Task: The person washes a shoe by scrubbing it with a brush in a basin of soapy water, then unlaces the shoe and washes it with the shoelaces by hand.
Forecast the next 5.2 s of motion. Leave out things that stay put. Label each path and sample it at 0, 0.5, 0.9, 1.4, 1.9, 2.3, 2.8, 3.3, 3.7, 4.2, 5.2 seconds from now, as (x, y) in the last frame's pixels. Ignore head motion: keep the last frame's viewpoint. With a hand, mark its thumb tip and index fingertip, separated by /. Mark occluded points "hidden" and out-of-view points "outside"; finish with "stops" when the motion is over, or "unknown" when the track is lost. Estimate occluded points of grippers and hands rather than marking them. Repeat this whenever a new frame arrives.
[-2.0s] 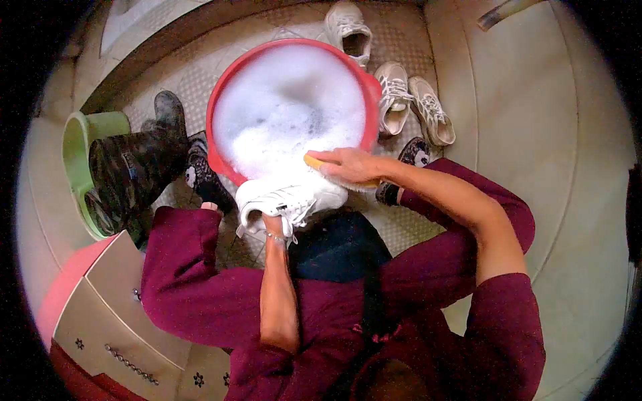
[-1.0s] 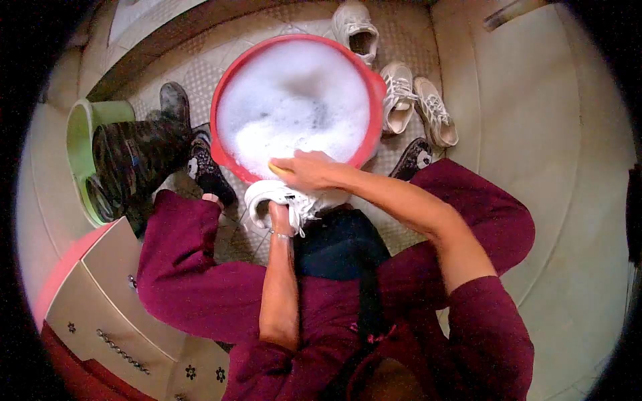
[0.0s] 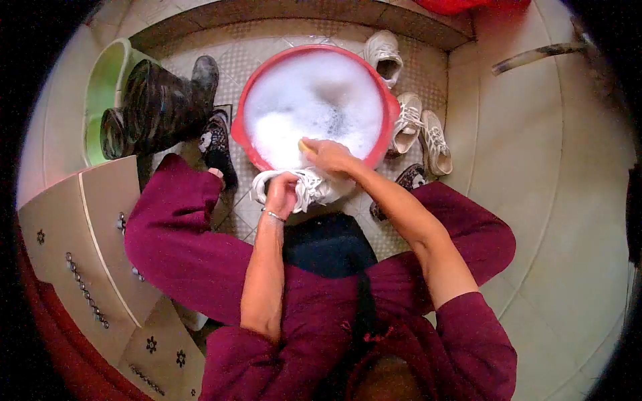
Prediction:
white sneaker: (304, 186) (288, 180) (284, 155) (294, 151) (295, 167) (296, 164) (293, 165) (297, 163) (300, 166) (304, 166) (307, 185)
yellow scrub brush: (313, 155) (318, 182) (307, 128) (316, 168) (343, 137) (359, 142) (328, 206) (342, 192) (341, 204) (317, 207) (283, 121)
left hand: (292, 177)/(301, 174) (308, 185)/(314, 179) (312, 164)/(321, 162) (312, 170)/(317, 171) (313, 186)/(315, 190) (308, 184)/(313, 189) (315, 193)/(324, 191) (313, 195)/(322, 176) (313, 202)/(323, 175) (324, 204)/(335, 178) (303, 177)/(296, 143)
right hand: (309, 155)/(304, 142) (318, 189)/(312, 166) (306, 137)/(307, 108) (318, 183)/(319, 146) (337, 141)/(344, 108) (352, 147)/(356, 116) (335, 219)/(315, 188) (350, 210)/(325, 186) (349, 225)/(324, 201) (330, 225)/(307, 197) (294, 143)/(285, 101)

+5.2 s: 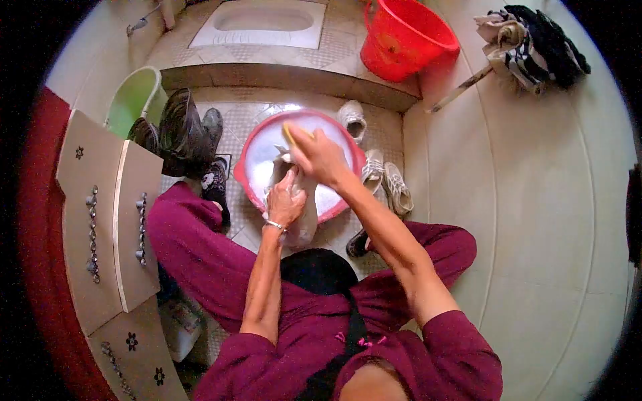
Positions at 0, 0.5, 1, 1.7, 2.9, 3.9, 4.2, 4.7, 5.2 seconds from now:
white sneaker: (302, 195) (303, 198) (299, 188) (310, 191) (318, 203) (313, 169) (307, 175) (318, 167) (310, 162)
yellow scrub brush: (294, 140) (285, 143) (305, 165) (320, 124) (313, 148) (313, 168) (352, 136) (374, 166) (380, 164)
left hand: (300, 189)/(295, 165) (302, 177)/(294, 157) (301, 183)/(300, 162) (314, 195)/(317, 174) (320, 195)/(319, 169) (307, 181)/(296, 156) (291, 172)/(283, 162) (292, 176)/(303, 166) (308, 187)/(309, 173)
right hand: (299, 155)/(296, 128) (289, 160)/(288, 132) (305, 172)/(302, 147) (319, 131)/(317, 109) (313, 154)/(312, 131) (313, 179)/(312, 155) (352, 140)/(354, 120) (378, 161)/(381, 142) (393, 158)/(371, 151)

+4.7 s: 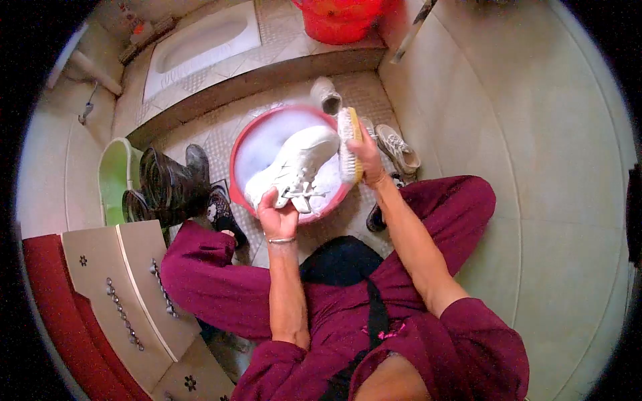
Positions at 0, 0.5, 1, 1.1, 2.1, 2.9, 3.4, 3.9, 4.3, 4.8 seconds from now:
white sneaker: (294, 168) (283, 168) (285, 159) (287, 158) (283, 190) (276, 191) (288, 179) (290, 182) (294, 182) (284, 181)
yellow scrub brush: (350, 145) (354, 143) (340, 127) (338, 125) (291, 138) (290, 171) (292, 147) (293, 145) (301, 163) (287, 150)
left hand: (271, 189)/(280, 173) (291, 194)/(287, 179) (294, 160)/(285, 148) (295, 158)/(285, 146) (309, 186)/(300, 171) (302, 210)/(292, 194) (280, 174)/(294, 155) (305, 183)/(297, 160) (278, 186)/(288, 170) (296, 184)/(287, 168)
right hand: (351, 140)/(350, 116) (364, 131)/(340, 132) (347, 117)/(325, 118) (345, 117)/(326, 116) (289, 150)/(283, 125) (294, 183)/(282, 160) (292, 163)/(284, 134) (293, 156)/(285, 132) (300, 174)/(293, 151) (286, 164)/(280, 139)

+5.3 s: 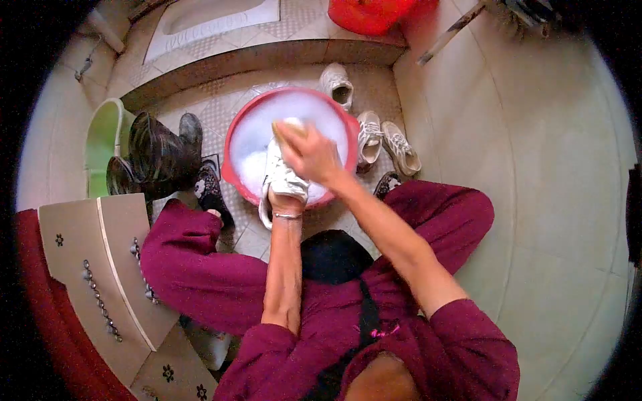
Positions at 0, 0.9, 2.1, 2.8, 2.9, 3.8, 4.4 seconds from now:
white sneaker: (285, 172) (283, 159) (289, 153) (285, 163) (292, 157) (268, 197) (266, 195)
yellow scrub brush: (288, 135) (324, 134) (293, 113) (298, 127) (297, 107) (296, 169) (273, 154)
left hand: (301, 170)/(293, 153) (275, 155)/(283, 147) (277, 153)/(287, 140) (276, 161)/(286, 148) (279, 162)/(289, 148) (276, 198)/(271, 188) (280, 186)/(276, 174)
right hand: (286, 149)/(280, 125) (319, 139)/(327, 125) (290, 124)/(288, 106) (295, 141)/(292, 122) (292, 122)/(289, 106) (295, 169)/(294, 158) (272, 158)/(270, 151)

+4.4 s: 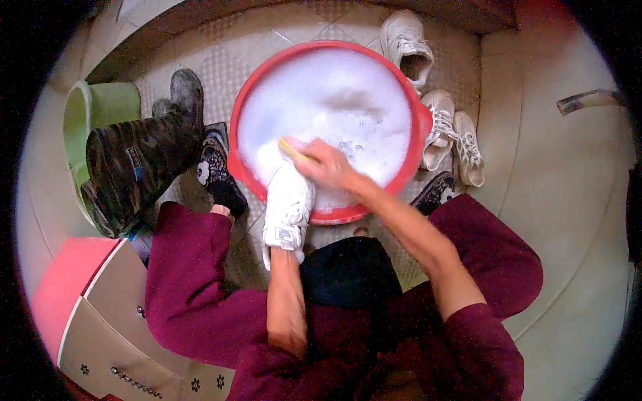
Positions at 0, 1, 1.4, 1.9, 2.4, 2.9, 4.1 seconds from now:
white sneaker: (288, 209) (294, 206) (293, 210) (292, 211) (301, 215) (294, 207) (286, 201)
yellow scrub brush: (300, 155) (325, 157) (343, 117) (306, 159) (294, 176) (306, 149) (320, 184)
right hand: (298, 164)/(296, 147) (325, 168)/(317, 156) (333, 123)/(330, 112) (298, 165)/(283, 147) (293, 179)/(281, 166) (306, 158)/(292, 140) (313, 181)/(317, 152)

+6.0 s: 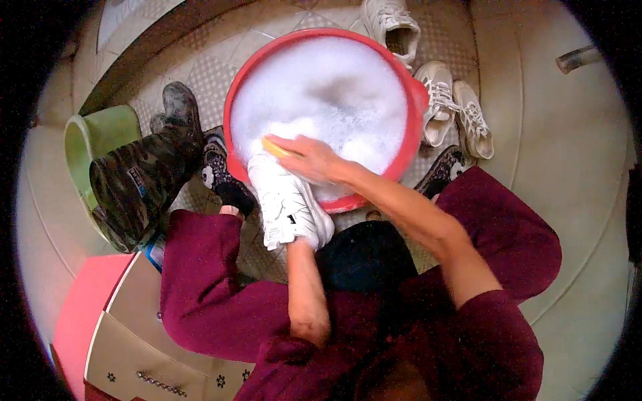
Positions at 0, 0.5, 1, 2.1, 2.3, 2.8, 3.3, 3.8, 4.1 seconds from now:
white sneaker: hidden hidden hidden (306, 210) (303, 209) (304, 209) (305, 207) (294, 193) (296, 180)
yellow scrub brush: (284, 154) (328, 140) (299, 157) (335, 154) (284, 172) (276, 180) (276, 181) (347, 140) (355, 172)
right hand: (283, 160)/(273, 135) (327, 149)/(321, 126) (298, 166)/(284, 144) (325, 163)/(309, 153) (289, 175)/(275, 164) (283, 185)/(272, 172) (287, 185)/(271, 174) (350, 141)/(342, 118) (329, 220)/(316, 171)

